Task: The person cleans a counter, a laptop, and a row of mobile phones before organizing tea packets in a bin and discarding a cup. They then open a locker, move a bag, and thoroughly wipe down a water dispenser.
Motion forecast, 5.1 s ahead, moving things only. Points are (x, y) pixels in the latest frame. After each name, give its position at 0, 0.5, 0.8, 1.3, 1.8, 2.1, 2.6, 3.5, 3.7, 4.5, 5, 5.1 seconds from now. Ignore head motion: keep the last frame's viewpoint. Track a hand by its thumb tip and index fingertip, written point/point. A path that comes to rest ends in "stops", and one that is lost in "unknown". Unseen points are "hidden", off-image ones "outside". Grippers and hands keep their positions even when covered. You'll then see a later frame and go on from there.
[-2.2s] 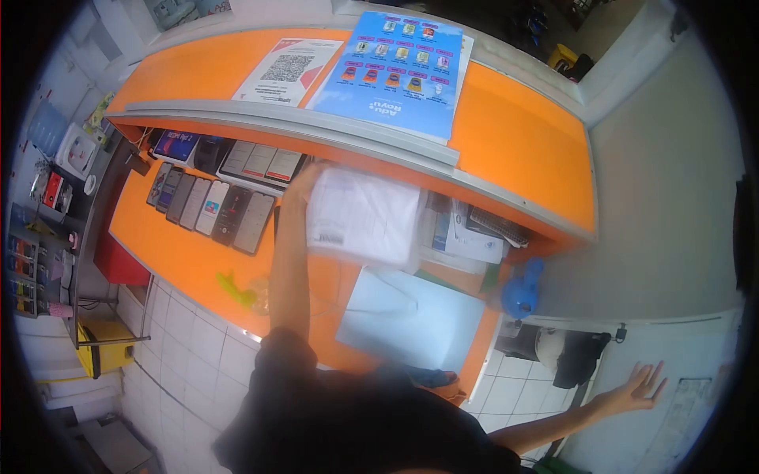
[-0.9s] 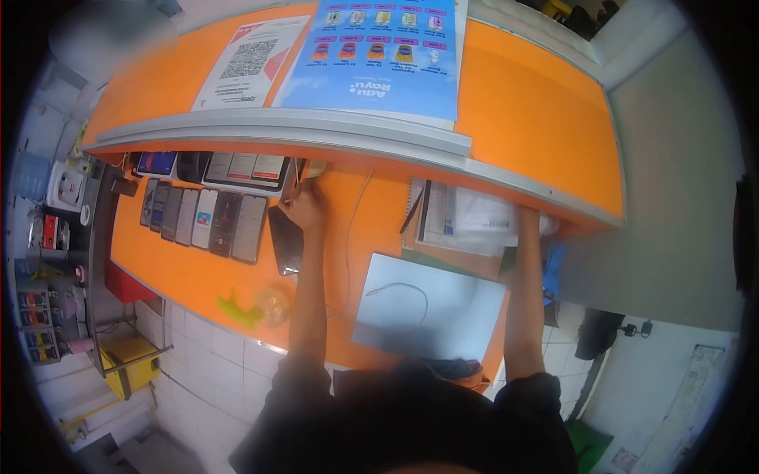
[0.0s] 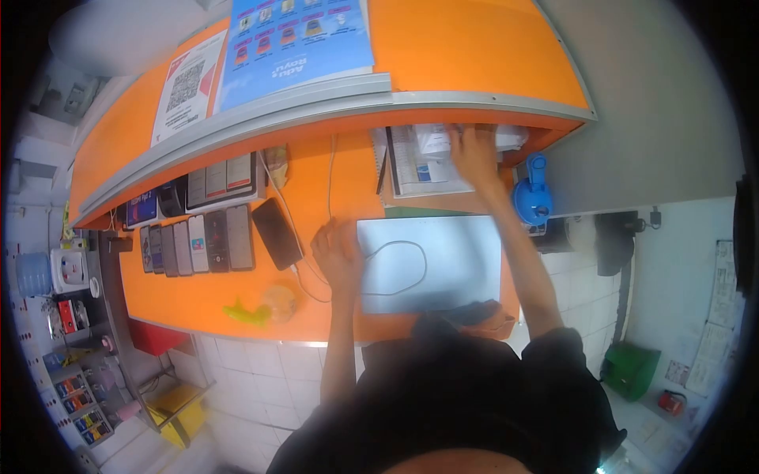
spray bottle with yellow trigger: (268, 307) (268, 307) (268, 307) (268, 307) (268, 307) (262, 303) (228, 406) (120, 304) (116, 297) (116, 297) hidden hidden
orange cloth: (492, 325) (492, 325) (492, 325) (487, 333) (414, 348) (381, 350) (231, 330) (131, 299) (135, 303) hidden hidden hidden
blue-grey cloth: (463, 315) (463, 315) (463, 315) (444, 323) (366, 328) (333, 330) (217, 339) (122, 291) (129, 296) (77, 312) hidden hidden
left hand: (356, 233)/(351, 219) (392, 291)/(384, 266) (333, 323)/(318, 317) (300, 246)/(288, 231) (287, 332)/(247, 347) (271, 304)/(244, 286) (215, 400)/(209, 402) (122, 302)/(106, 295) (113, 311)/(99, 294) (83, 314)/(86, 310) (80, 299)/(85, 293) (78, 279)/(82, 276)
right hand: (452, 126)/(459, 110) (507, 279)/(516, 262) (471, 321)/(493, 290) (460, 333)/(465, 314) (378, 339)/(386, 320) (344, 341)/(336, 319) (222, 341)/(205, 328) (126, 285)/(121, 274) (128, 285)/(124, 272) (78, 287)/(74, 280) (92, 293)/(85, 284) (89, 285)/(83, 273)

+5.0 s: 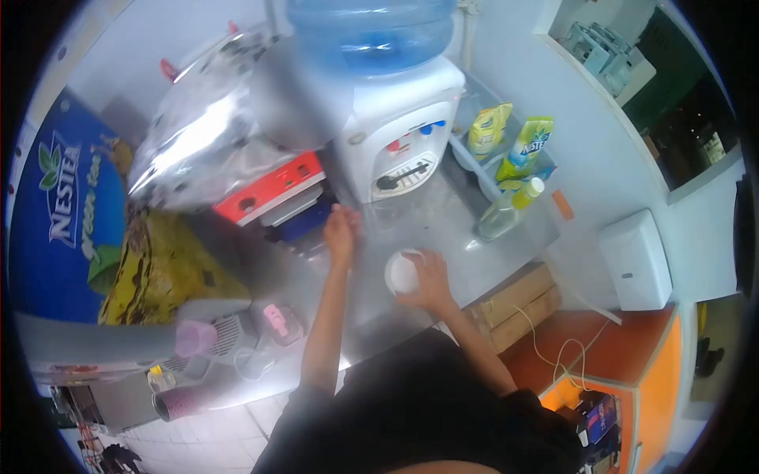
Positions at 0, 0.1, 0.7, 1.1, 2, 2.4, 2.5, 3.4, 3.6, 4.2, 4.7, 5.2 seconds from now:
white kitchen scale: (404, 274) (438, 285) (538, 218) (540, 224) stops
grey plastic divided bin: (496, 148) (496, 148) (493, 146) (485, 137) stops
green Nestea packet: (527, 148) (527, 148) (527, 148) (527, 148) (527, 148) (527, 148) (527, 148) (531, 149) (531, 150) (522, 166) (520, 164) (494, 88)
left hand: (333, 202)/(350, 207) (393, 192)/(400, 198) (484, 176)/(465, 172) (486, 136)/(467, 122) (473, 118)/(467, 105) (495, 149)/(484, 113) (490, 148)/(482, 113) (499, 149)/(489, 111) (524, 153)/(519, 130) (505, 155)/(500, 152) (512, 163)/(510, 156) (480, 85)/(479, 84)
right hand: (405, 289)/(411, 251) (436, 293)/(451, 255) (532, 217)/(556, 194) (547, 112)/(551, 91) (490, 114)/(483, 103) (488, 104)/(484, 94) (499, 88)/(495, 82) (547, 145)/(543, 124) (542, 143)/(541, 129) (540, 154)/(542, 131) (535, 157)/(531, 144) (505, 75)/(498, 67)

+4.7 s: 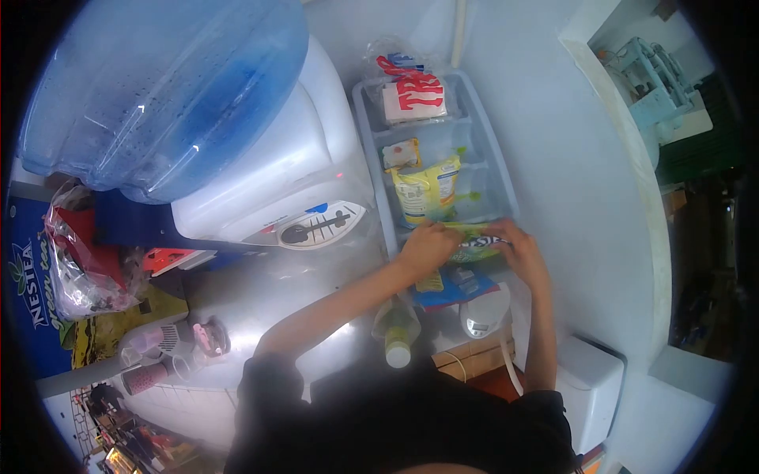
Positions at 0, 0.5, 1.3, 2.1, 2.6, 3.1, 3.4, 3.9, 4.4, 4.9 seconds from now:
grey plastic divided bin: (436, 184) (436, 184) (436, 184) (436, 184) (436, 184) (446, 207) (446, 200) (445, 224) stops
green Nestea packet: (472, 243) (463, 122) (430, 142) (430, 142) (430, 142) (430, 142) (430, 142) (430, 142) (430, 142) hidden
blue Nestea packet: (452, 286) (452, 286) (442, 282) (447, 264) stops
glass bottle of green syrup: (397, 328) (397, 328) (397, 328) (397, 328) (397, 328) (460, 338) (525, 200) (469, 174) stops
clear plastic cup: (179, 366) (179, 366) (179, 366) (179, 366) (179, 366) (179, 366) (179, 366) (179, 366) (185, 366) (174, 407)
pink tumbler lid: (211, 338) (211, 338) (211, 338) (211, 338) (211, 338) (211, 338) (211, 338) (211, 338) (211, 338) (206, 353)
left hand: (457, 244)/(459, 232) (437, 116)/(440, 113) (417, 297)/(433, 273) (435, 267)/(423, 252) (413, 237)/(409, 216) (403, 283)/(400, 267) (409, 280)/(400, 265) (351, 302)/(347, 290) (195, 364)/(179, 373) (181, 400)/(169, 405)
right hand: (497, 242)/(496, 222) (486, 103)/(477, 90) (476, 292)/(483, 261) (456, 255)/(455, 230) (437, 302)/(454, 259) (449, 349)/(510, 306) (508, 199)/(563, 168) (494, 212)/(531, 193) (217, 360)/(196, 339) (200, 364)/(186, 343)

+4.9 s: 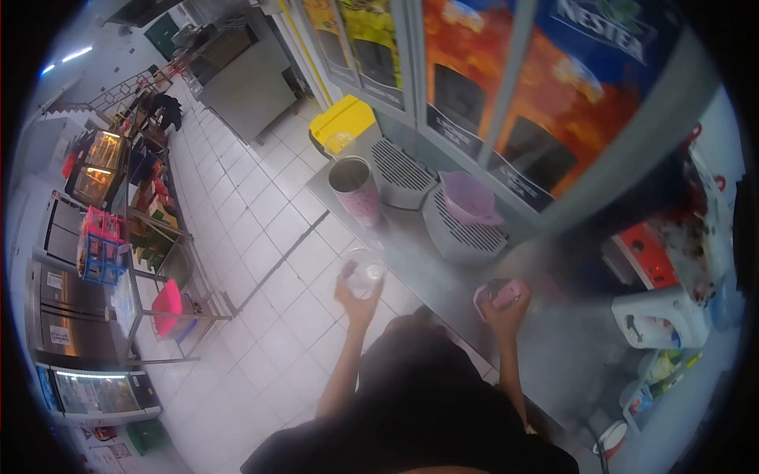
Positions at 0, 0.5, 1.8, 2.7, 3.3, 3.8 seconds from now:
clear plastic cup: (362, 271) (292, 176) (314, 118) (283, 50) (285, 62) (252, 88)
clear plastic cup: (342, 146) (342, 146) hidden (300, 137) hidden hidden
pink tumbler lid: (500, 296) (341, 154) (349, 168) stops
left hand: (384, 280)/(355, 260) (310, 182)/(289, 168) (306, 127)/(315, 100) (309, 125)/(314, 120) (310, 130)/(316, 134) (267, 111)/(293, 107)
right hand: (486, 296)/(516, 274) (327, 173)/(343, 127) (302, 144)/(320, 122) (273, 58)/(295, 32) (280, 48)/(307, 41) (242, 102)/(272, 78)

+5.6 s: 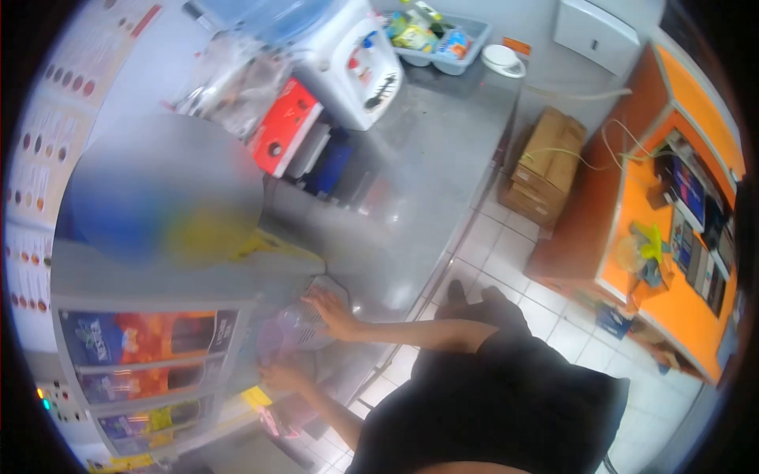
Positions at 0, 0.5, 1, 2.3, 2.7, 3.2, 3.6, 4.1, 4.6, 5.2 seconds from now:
spray bottle with yellow trigger: (638, 249) (638, 249) (640, 244) (449, 135) (427, 131) (420, 126) (415, 130) (423, 141) stops
orange cloth: (652, 280) (652, 280) (660, 281) (491, 92) (488, 103) stops
black plastic spoon: (379, 92) (379, 92) (379, 92) (379, 92) (379, 92) (375, 95) (398, 82) (393, 77) (359, 316) outside
left hand: (290, 354)/(272, 351) (518, 243)/(507, 221) (648, 241)/(642, 209) (441, 107)/(428, 111) (411, 111)/(402, 115) (399, 106)/(395, 109) (401, 115)/(389, 112) (427, 123)/(391, 122) (407, 302)/(393, 294) outside
right hand: (318, 326)/(304, 292) (629, 280)/(636, 277) (679, 277)/(689, 265) (486, 65)/(485, 53) (445, 91)/(431, 80) (382, 87)/(370, 80) (407, 78)/(397, 69) (406, 72)/(396, 56) (373, 295)/(344, 283) outside

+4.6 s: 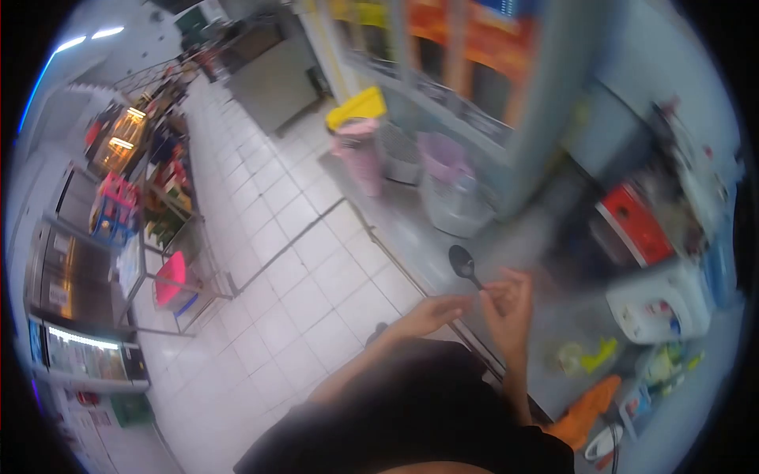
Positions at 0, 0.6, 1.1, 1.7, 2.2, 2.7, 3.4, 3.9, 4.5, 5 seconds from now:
orange cloth: (584, 415) (584, 415) (584, 415) (584, 415) (584, 415) (584, 415) (591, 412) (603, 434) (598, 421) (596, 395)
white kitchen scale: (602, 446) (602, 446) (602, 446) (602, 446) (602, 446) (602, 446) (607, 444) (604, 466) (624, 452) (602, 460)
black plastic spoon: (468, 269) (261, 170) (271, 134) hidden hidden hidden hidden hidden hidden hidden
left hand: (462, 311)/(470, 297) (257, 166)/(266, 168) (271, 131)/(275, 133) (327, 116)/(332, 126) (303, 214)/(307, 216) (451, 312)/(460, 317) (595, 461)/(614, 452) (604, 473)/(626, 463) (620, 462)/(646, 443) (597, 468)/(619, 458)
right hand: (486, 290)/(506, 266) (272, 162)/(280, 143) (245, 67)/(253, 38) (234, 56)/(221, 43) (184, 191)/(164, 198) (428, 467)/outside (589, 397)/(603, 396) (599, 436)/(609, 430) (588, 408)/(598, 405) (593, 370)/(608, 358)

